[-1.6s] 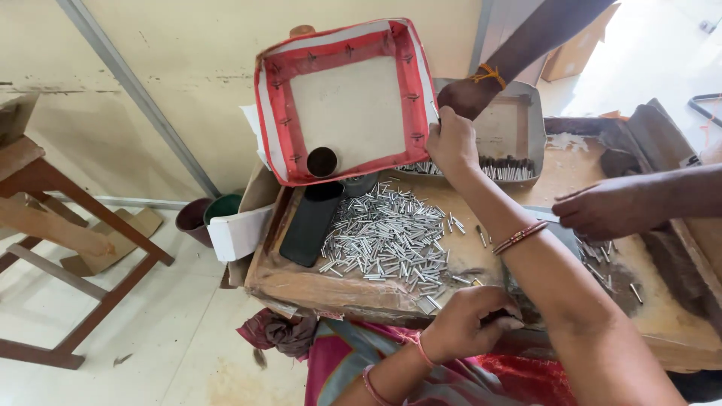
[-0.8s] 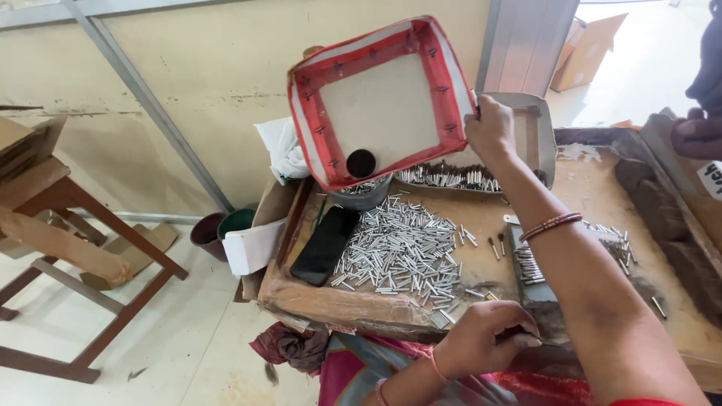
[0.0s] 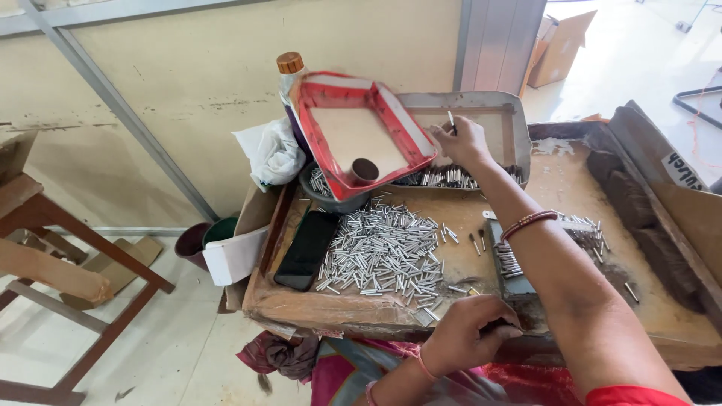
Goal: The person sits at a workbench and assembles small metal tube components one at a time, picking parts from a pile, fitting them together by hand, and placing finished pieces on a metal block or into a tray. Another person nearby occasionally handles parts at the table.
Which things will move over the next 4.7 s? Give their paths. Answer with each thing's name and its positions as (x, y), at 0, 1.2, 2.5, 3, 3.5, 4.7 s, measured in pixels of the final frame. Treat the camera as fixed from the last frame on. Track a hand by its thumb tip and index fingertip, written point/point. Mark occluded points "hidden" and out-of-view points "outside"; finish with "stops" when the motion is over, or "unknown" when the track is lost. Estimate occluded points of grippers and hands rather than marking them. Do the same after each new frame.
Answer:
red cardboard tray: (361, 135) (401, 167) stops
small round metal cup: (363, 171) (421, 202) stops
small metal tube with bristles: (451, 121) (519, 316) (561, 337) (572, 346) (569, 339) hidden
left hand: (517, 334)/(514, 325) (507, 304)/(509, 306) (554, 330)/(559, 328) (558, 327)/(560, 330) (573, 346)/(566, 339) (534, 285)/(536, 275)
right hand: (431, 128)/(444, 135) (545, 337)/(531, 312) (562, 354)/(571, 346) (574, 353)/(582, 353) (575, 360)/(579, 354) (596, 291)/(601, 288)

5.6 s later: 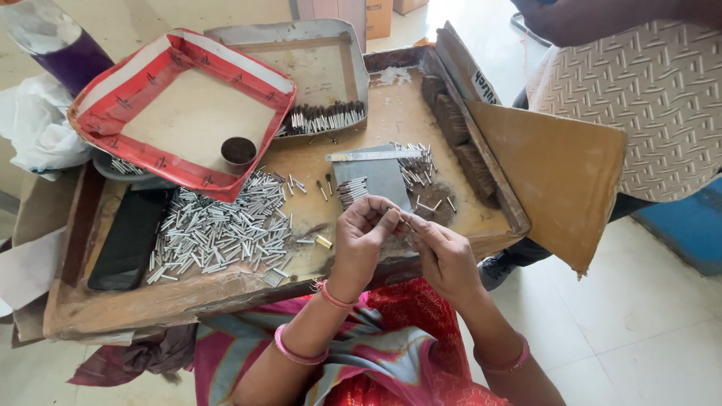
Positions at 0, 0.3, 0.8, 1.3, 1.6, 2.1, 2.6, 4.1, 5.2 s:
thin dark rod tool: hidden hidden (438, 271) (432, 267) (431, 278) (427, 282) (430, 280) hidden (427, 274)
small metal tube with bristles: (403, 220) (393, 223) (412, 256) (409, 250) (407, 257) (406, 260) (407, 264) hidden hidden
small metal tube with bristles: hidden hidden hidden hidden hidden hidden hidden (403, 222) (404, 253)
left hand: (392, 210)/(394, 209) (394, 223)/(393, 221) (405, 251)/(406, 248) (397, 241)/(397, 239) (400, 253)/(403, 253) (405, 262)/(403, 264) (404, 260)/(400, 258) (397, 215)/(398, 215) (395, 239)/(398, 240)
right hand: (418, 233)/(407, 211) (411, 240)/(400, 208) (418, 261)/(417, 250) (417, 260)/(422, 260) (414, 271)/(417, 264) (410, 276)/(411, 269) (412, 274)/(414, 269) (422, 237)/(414, 216) (408, 269)/(409, 264)

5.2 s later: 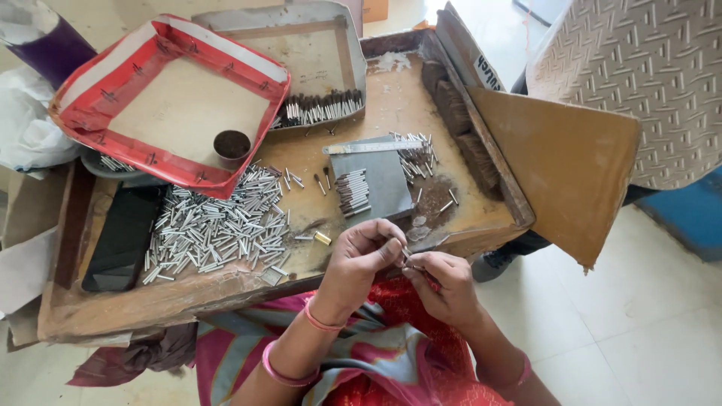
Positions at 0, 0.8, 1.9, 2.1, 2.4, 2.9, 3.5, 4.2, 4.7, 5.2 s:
thin dark rod tool: (429, 276) (434, 271) (433, 275) (434, 267) (437, 255) (441, 236) (437, 252) (432, 272) (431, 276) (430, 291)
small metal tube with bristles: (405, 255) (413, 259) (410, 262) (412, 256) (364, 221) (353, 211) hidden hidden hidden hidden
small metal tube with bristles: (446, 205) (446, 205) (446, 205) (446, 205) (442, 208) (425, 220) (401, 238) (407, 250) (404, 258) (398, 257)
left hand: (396, 241)/(399, 241) (407, 254)/(409, 249) (411, 257)/(403, 256) (410, 258)/(405, 251) (369, 222)/(361, 217) (419, 256)/(420, 240) (391, 233)/(394, 230) (394, 247)/(396, 243) (396, 250)/(396, 250) (400, 256)/(401, 259)
right hand: (410, 270)/(410, 266) (418, 264)/(419, 260) (417, 270)/(419, 267) (420, 259)/(420, 258) (451, 212)/(448, 204) (424, 238)/(426, 229) (419, 253)/(407, 230) (413, 264)/(409, 250) (411, 266)/(415, 264) (405, 285)/(412, 282)

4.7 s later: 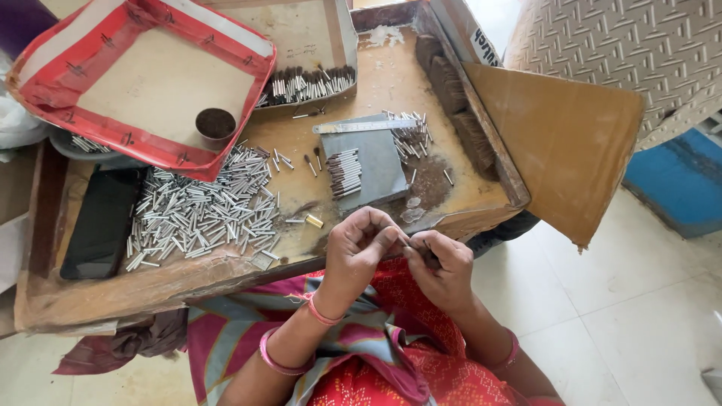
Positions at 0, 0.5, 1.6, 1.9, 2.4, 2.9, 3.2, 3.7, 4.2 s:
thin dark rod tool: (429, 257) (428, 272) (435, 262) (450, 241) (443, 225) (437, 211) (455, 244) hidden hidden
small metal tube with bristles: (403, 239) (397, 238) (409, 250) (403, 237) (367, 191) (354, 197) stops
small metal tube with bristles: (448, 177) (448, 177) (448, 177) (448, 177) (459, 173) (427, 200) (414, 209) (387, 228) (392, 242)
left hand: (394, 231)/(394, 231) (398, 237)/(399, 240) (406, 244)/(400, 242) (400, 244)/(396, 237) (365, 195)/(364, 182) (388, 229)/(398, 220) (423, 249)/(422, 233) (382, 229)/(380, 228) (382, 232)/(381, 232)
right hand: (409, 247)/(413, 245) (403, 267)/(410, 263) (415, 255)/(417, 255) (432, 222)/(429, 226) (461, 175)/(466, 169) (424, 209)/(431, 199) (432, 227)/(426, 227) (429, 240)/(415, 218) (408, 252)/(399, 224)

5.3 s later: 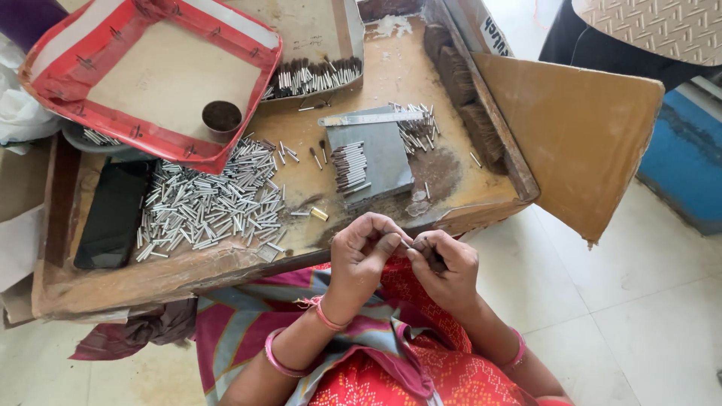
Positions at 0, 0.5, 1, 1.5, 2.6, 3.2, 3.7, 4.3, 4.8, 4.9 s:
thin dark rod tool: (434, 258) (434, 256) hidden hidden (438, 263) (435, 264) (436, 264) (439, 198) (445, 227) (441, 234)
small metal tube with bristles: (406, 244) (406, 240) (406, 250) (396, 249) (410, 242) (407, 244) (410, 253) (373, 202) (351, 180) (351, 180)
small metal tube with bristles: (426, 189) (426, 189) (426, 189) (426, 189) (426, 189) (426, 189) (426, 189) (428, 190) (416, 214) (408, 216)
left hand: (397, 235)/(401, 234) (400, 238)/(402, 234) (398, 238)/(401, 238) (391, 235)/(395, 241) (411, 252)/(403, 246) (407, 247)/(406, 239) (409, 251)/(403, 249) (370, 204)/(367, 201) (406, 220)/(397, 201) (407, 221)/(404, 217)
right hand: (411, 249)/(419, 247) (412, 246)/(421, 246) (410, 259)/(412, 256) (405, 278)/(401, 269) (416, 256)/(417, 249) (415, 255)/(415, 253) (417, 256)/(420, 252) (427, 194)/(438, 185) (422, 218)/(425, 214) (417, 225)/(420, 220)

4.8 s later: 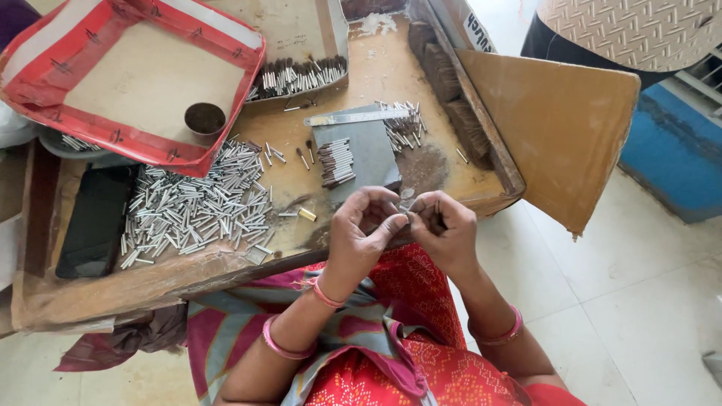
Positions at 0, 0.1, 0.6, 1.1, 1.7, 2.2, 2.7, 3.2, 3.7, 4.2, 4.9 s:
thin dark rod tool: (435, 223) (432, 230) hidden hidden (425, 250) (425, 249) (426, 248) (427, 238) (430, 221) (433, 205) (435, 239)
small metal tube with bristles: (406, 211) (398, 213) (387, 215) (382, 223) (392, 232) (395, 237) (394, 232) (395, 229) (352, 178) hidden hidden
small metal tube with bristles: hidden hidden hidden hidden hidden hidden hidden hidden (426, 152) (407, 195) (405, 229)
left hand: (396, 217)/(387, 199) (398, 218)/(395, 215) (382, 210)/(383, 209) (372, 213)/(372, 209) (388, 231)/(392, 229) (388, 229)/(387, 229) (396, 238)/(392, 234) (396, 232)/(391, 226) (349, 184)/(345, 174) (406, 203)/(404, 199) (398, 221)/(398, 219)
right hand: (413, 214)/(416, 210) (408, 222)/(411, 217) (412, 231)/(400, 210) (404, 238)/(390, 222) (402, 240)/(401, 235) (404, 243)/(409, 242) (403, 241)/(408, 239) (409, 225)/(409, 226) (430, 155)/(437, 156) (410, 205)/(416, 200) (413, 234)/(416, 234)

